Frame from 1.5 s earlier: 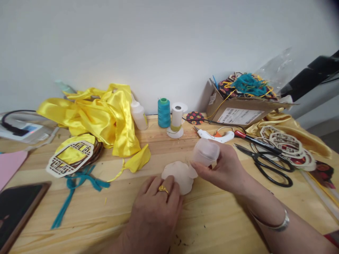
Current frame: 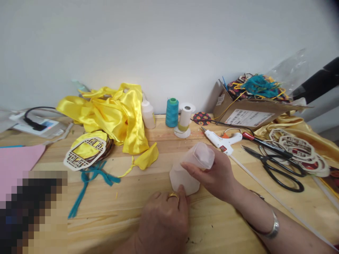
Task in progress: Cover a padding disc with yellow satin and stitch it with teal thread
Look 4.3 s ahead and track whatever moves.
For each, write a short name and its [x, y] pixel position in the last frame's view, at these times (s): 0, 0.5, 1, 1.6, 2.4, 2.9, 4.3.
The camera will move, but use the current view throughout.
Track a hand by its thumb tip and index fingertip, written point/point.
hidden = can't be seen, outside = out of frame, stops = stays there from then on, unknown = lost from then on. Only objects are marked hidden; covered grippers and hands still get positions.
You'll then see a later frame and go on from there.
translucent glue squeeze bottle: [197, 159] [198, 157] [199, 154] [197, 158] [200, 165] [196, 167] [200, 173]
left hand: [178, 201]/[185, 189] [179, 201]/[185, 189] [180, 199]/[185, 189] [182, 199]/[185, 189] [165, 168]/[162, 176] [166, 169]/[164, 179] [167, 170]/[164, 179]
right hand: [185, 162]/[195, 163] [185, 160]/[196, 162] [186, 158]/[198, 161] [184, 161]/[195, 162] [186, 173]/[198, 174] [183, 174]/[196, 174] [185, 187]/[198, 183]

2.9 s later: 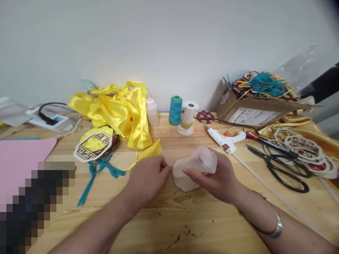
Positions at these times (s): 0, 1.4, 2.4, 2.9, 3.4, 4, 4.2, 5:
translucent glue squeeze bottle: [198, 162] [203, 168] [217, 165] [212, 169] [220, 161] [226, 153] [217, 151] [210, 155]
right hand: [185, 169]/[197, 169] [187, 180]/[199, 177] [203, 175]/[217, 174] [195, 182]/[207, 177] [206, 171]/[218, 170] [208, 160]/[222, 163] [201, 158]/[214, 159] [195, 164]/[207, 163]

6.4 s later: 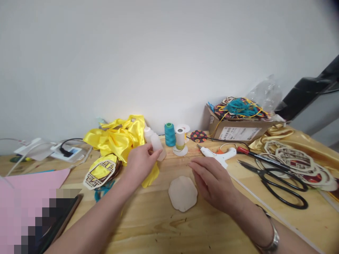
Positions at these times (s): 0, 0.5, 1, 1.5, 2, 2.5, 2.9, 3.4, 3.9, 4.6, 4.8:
round yellow satin piece: [151, 175] [151, 175] [153, 173] [163, 185] [185, 198] [179, 194] [182, 191] [184, 189] [182, 189] [181, 195] [181, 196]
left hand: [161, 148]/[157, 155] [161, 149]/[155, 153] [153, 182]/[151, 187] [160, 182]/[160, 185] [172, 182]/[178, 178] [176, 187]/[172, 189] [173, 181]/[175, 184] [176, 185]/[178, 186] [175, 186]/[172, 187] [173, 194]/[169, 199] [173, 196]/[169, 201]
right hand: [198, 173]/[189, 166] [197, 171]/[186, 166] [202, 175]/[192, 174] [190, 177]/[186, 162] [185, 190]/[192, 193] [183, 193]/[188, 192] [186, 179]/[190, 185] [185, 178]/[189, 185] [188, 179]/[190, 181] [189, 185]/[193, 186] [189, 185]/[193, 186]

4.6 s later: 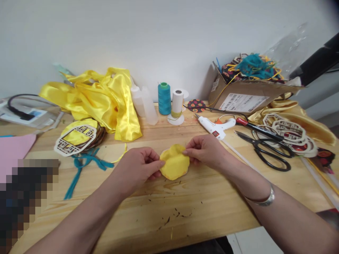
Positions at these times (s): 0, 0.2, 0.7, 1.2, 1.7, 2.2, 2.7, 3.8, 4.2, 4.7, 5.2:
left hand: [166, 161]/[161, 166] [166, 163]/[161, 167] [166, 163]/[162, 168] [164, 161]/[160, 167] [163, 157]/[155, 160] [171, 166]/[178, 163] [172, 167]/[176, 164] [170, 167]/[177, 159] [170, 168]/[176, 159] [170, 166]/[174, 164] [169, 167]/[169, 159]
right hand: [183, 153]/[187, 154] [183, 153]/[187, 154] [184, 154]/[187, 155] [183, 153]/[187, 156] [186, 148]/[188, 149] [185, 153]/[188, 148] [186, 154]/[188, 148] [195, 155]/[192, 164] [196, 155]/[192, 164] [193, 156]/[193, 166] [194, 156]/[193, 166]

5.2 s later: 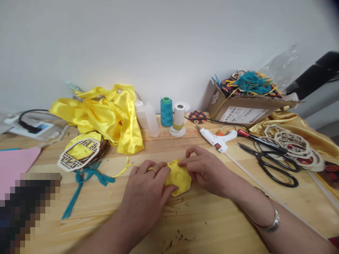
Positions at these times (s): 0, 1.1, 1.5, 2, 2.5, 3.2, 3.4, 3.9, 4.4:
left hand: [172, 182]/[171, 173] [171, 181]/[175, 176] [154, 161]/[158, 161] [156, 166]/[159, 168] [159, 172]/[157, 176] [164, 175]/[171, 178] [165, 178]/[173, 183] [159, 182]/[167, 185] [158, 174]/[158, 176]
right hand: [197, 170]/[196, 182] [211, 170]/[210, 184] [184, 171]/[176, 170] [196, 164]/[186, 170] [199, 166]/[193, 178] [195, 174]/[181, 186] [191, 179]/[180, 191] [192, 178]/[185, 192] [193, 178]/[184, 192]

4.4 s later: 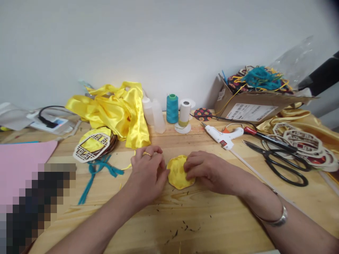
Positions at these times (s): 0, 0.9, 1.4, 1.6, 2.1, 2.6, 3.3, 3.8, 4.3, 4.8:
left hand: [164, 168]/[164, 170] [169, 171]/[178, 167] [158, 157]/[167, 152] [166, 163]/[169, 155] [176, 185]/[174, 147] [167, 168]/[177, 152] [170, 170]/[177, 151] [170, 170]/[174, 148] [175, 178]/[180, 152] [180, 191]/[176, 148]
right hand: [198, 173]/[189, 186] [197, 164]/[179, 165] [205, 154]/[187, 150] [204, 155]/[189, 153] [209, 156]/[197, 155] [204, 161]/[194, 166] [200, 163]/[191, 166] [204, 158]/[187, 156] [199, 162]/[194, 168] [210, 151]/[198, 151]

